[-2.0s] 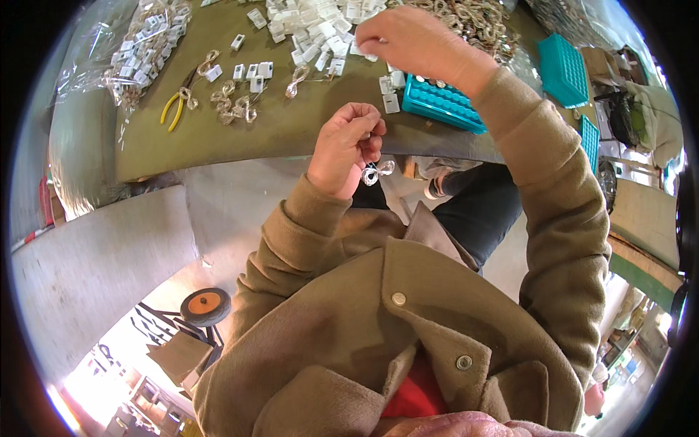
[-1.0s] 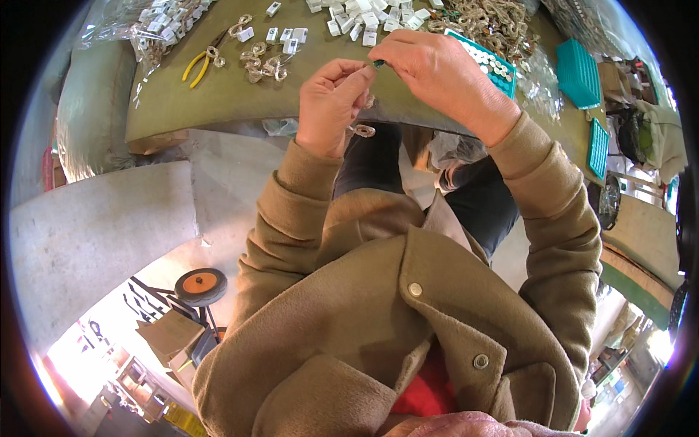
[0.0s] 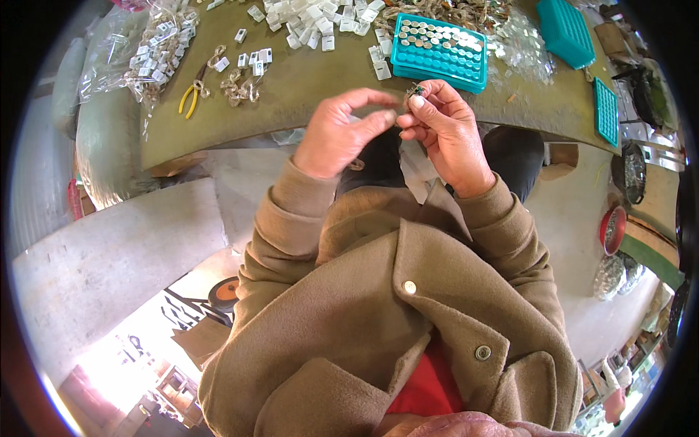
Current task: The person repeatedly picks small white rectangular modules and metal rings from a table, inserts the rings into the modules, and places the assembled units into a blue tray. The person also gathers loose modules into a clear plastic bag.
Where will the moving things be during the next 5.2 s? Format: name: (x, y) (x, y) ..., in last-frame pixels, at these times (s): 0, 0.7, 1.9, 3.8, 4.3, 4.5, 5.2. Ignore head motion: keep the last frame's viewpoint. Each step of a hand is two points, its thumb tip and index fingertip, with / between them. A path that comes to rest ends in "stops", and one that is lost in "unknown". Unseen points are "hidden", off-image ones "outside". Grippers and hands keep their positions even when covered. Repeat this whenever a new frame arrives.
white hinged battery case: (381, 70) (359, 67) (394, 85) (382, 90) (366, 69) (375, 73) (388, 67)
coiled LED wire with green circuit board: (414, 93) (402, 108) (426, 135) (407, 159) (405, 95) (413, 106) (418, 105)
white module with coiled wire: (356, 164) (337, 127) (383, 146) (387, 174) (374, 138) (377, 137) (381, 132)
left hand: (385, 110)/(389, 110) (352, 74)/(351, 73) (387, 96)/(392, 82) (363, 87)/(375, 85) (353, 71)/(366, 70) (374, 81)/(381, 78) (379, 73)/(390, 68)
right hand: (416, 96)/(417, 95) (400, 112)/(405, 111) (420, 91)/(413, 99) (413, 104)/(418, 96) (446, 67)/(447, 61) (437, 43)/(437, 38) (424, 49)/(422, 41)

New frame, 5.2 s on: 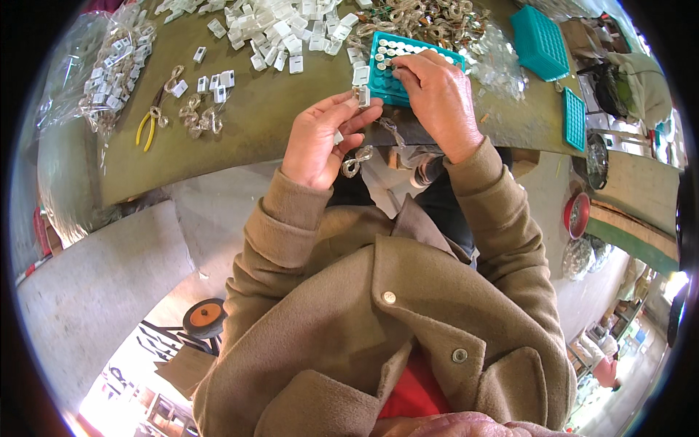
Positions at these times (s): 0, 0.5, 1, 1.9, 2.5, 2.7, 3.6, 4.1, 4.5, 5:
white hinged battery case: (362, 92) (369, 86) (364, 91) (364, 93) (371, 98) (371, 99) (390, 121) (405, 142) (420, 151) (415, 151)
coiled LED wire with green circuit board: (392, 131) (399, 147) (397, 142) (394, 133) (391, 150) (385, 140) (405, 169) (407, 166) (408, 180) (408, 195)
white module with coiled wire: (355, 162) (354, 166) (350, 167) (358, 167) (361, 174) (360, 170) (383, 196) (395, 209) (401, 189) (390, 203)
silver button battery: (395, 70) (370, 95) (363, 101) hidden hidden hidden hidden hidden hidden hidden
silver button battery: hidden hidden hidden (389, 73) (370, 112) (371, 106) hidden hidden hidden hidden
left hand: (352, 99)/(363, 91) (364, 107)/(367, 92) (360, 103)/(362, 94) (361, 105)/(368, 98) (371, 114)/(372, 104) (372, 116)/(371, 99) (368, 119)/(384, 117) (389, 127)/(400, 139) (415, 148)/(424, 148) (413, 143)/(421, 151)
right hand: (399, 71)/(397, 62) (380, 102)/(382, 95) (383, 107)/(376, 100) (406, 84)/(396, 73) (388, 111)/(380, 104) (385, 109)/(385, 99) (397, 108)/(374, 110) (407, 151)/(408, 128) (449, 149)/(464, 122) (453, 146)/(464, 130)

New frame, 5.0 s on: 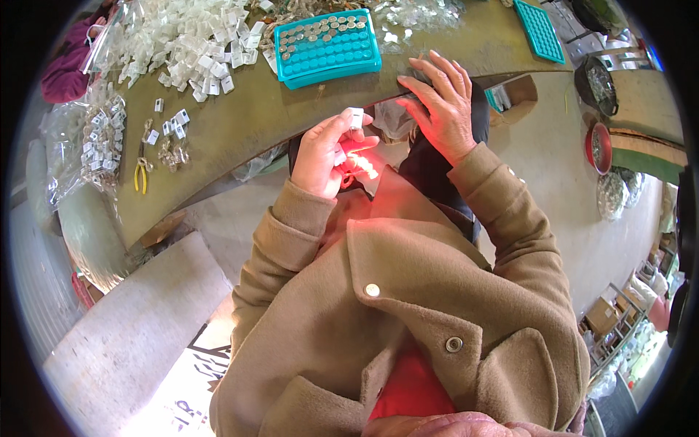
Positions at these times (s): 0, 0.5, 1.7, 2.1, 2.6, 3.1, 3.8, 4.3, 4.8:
white hinged battery case: (355, 118) (357, 121) (349, 110) (339, 113) (304, 119) (186, 123) (199, 123) stops
coiled LED wire with green circuit board: (362, 164) (360, 172) (361, 158) (351, 155) (326, 156) hidden hidden hidden hidden
left hand: (344, 111)/(364, 117) (346, 113)/(366, 120) (328, 106)/(353, 112) (328, 107)/(340, 115) (295, 115)/(308, 120) (191, 122)/(180, 115) (216, 129)/(175, 111) (208, 129)/(167, 125) (209, 126)/(170, 116)
right hand: (402, 101)/(405, 80) (410, 96)/(409, 81) (365, 105)/(361, 102) (352, 105)/(341, 102) (313, 111)/(302, 109) (263, 138)/(251, 138) (168, 67)/(159, 58) (131, 16)/outside (116, 44)/(126, 17)

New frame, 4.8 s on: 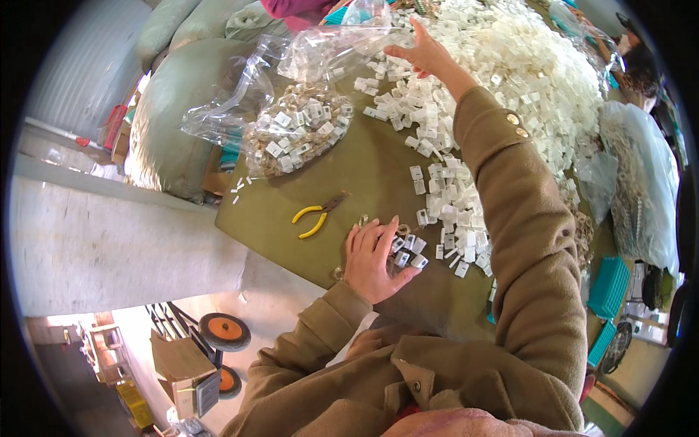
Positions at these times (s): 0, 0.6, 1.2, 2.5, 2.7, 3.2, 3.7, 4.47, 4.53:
clear plastic bag: (333, 49) (444, 76) (332, 321) (323, 359) (314, 345) (285, 355) (294, 373) (311, 355) (307, 356)
left hand: (417, 269)/(394, 220) (425, 250)/(404, 206) (287, 280)/(306, 257) (293, 392)/(324, 325) (300, 355)/(306, 314) (219, 383)/(168, 341) (232, 333)/(223, 313) (234, 347)/(236, 332) (216, 346)/(224, 332)
right hand: (391, 48)/(413, 28) (531, 121)/(526, 110) (449, 328)/(436, 336) (313, 355)/(308, 300) (312, 338)/(296, 320) (317, 332)/(306, 332) (306, 372)/(298, 376) (406, 349)/(399, 341) (373, 385)/(368, 382)

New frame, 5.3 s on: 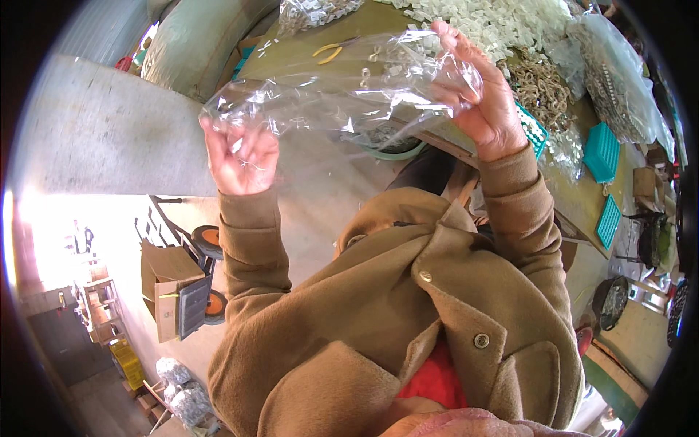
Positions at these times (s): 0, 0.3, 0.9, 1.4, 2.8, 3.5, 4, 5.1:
clear plastic bag: (344, 93) (368, 96) (377, 88) (332, 77) (303, 57) (343, 51) (357, 51) (357, 56)
bunch of wired white modules: (395, 66) (395, 66) (395, 66) (395, 66) (385, 67) (397, 69) (399, 77) (364, 63)
left hand: (201, 124)/(221, 131) (237, 106)/(242, 118) (311, 109)/(304, 90) (262, 95)/(270, 90) (240, 89)/(251, 82) (306, 66)/(291, 62) (352, 72)/(326, 59) (350, 59)/(340, 55)
right hand: (464, 47)/(439, 33) (498, 53)/(487, 30) (470, 42)/(460, 14) (335, 112)/(317, 96) (377, 84)/(377, 67) (396, 76)/(395, 66) (404, 78)/(403, 72) (376, 53)/(385, 55)

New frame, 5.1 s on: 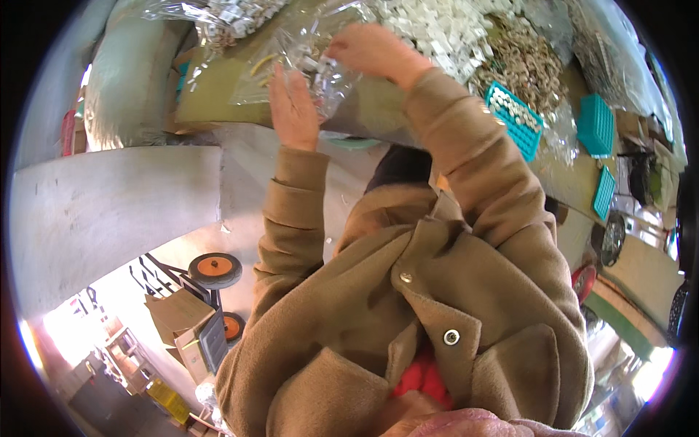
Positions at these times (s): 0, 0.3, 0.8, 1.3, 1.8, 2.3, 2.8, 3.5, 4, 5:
clear plastic bag: (304, 63) (312, 59) (307, 56) (305, 53) (307, 46) (299, 40) (312, 51) stops
bunch of wired white modules: (315, 70) (314, 67) (307, 67) (305, 64) (321, 50) (308, 57) stops
white hinged plastic case: hidden hidden hidden hidden hidden hidden (387, 82) (432, 93) (435, 93) (414, 77)
coiled LED wire: hidden hidden hidden hidden hidden hidden hidden hidden (495, 66) (453, 82)
left hand: (296, 75)/(283, 67) (299, 74)/(283, 68) (315, 89)/(270, 72) (353, 70)/(338, 49) (317, 22)/(309, 13) outside/(265, 4) (366, 77)/(364, 60) (437, 102)/(436, 96) (435, 97)/(443, 95) (438, 72)/(447, 73)
right hand: (327, 55)/(338, 53) (400, 93)/(410, 64) (320, 61)/(317, 41) (413, 60)/(411, 53) (365, 55)/(356, 47) (335, 82)/(335, 81) (388, 85)/(384, 91) (512, 73)/(509, 76) (496, 69)/(494, 66) (466, 93)/(460, 77)

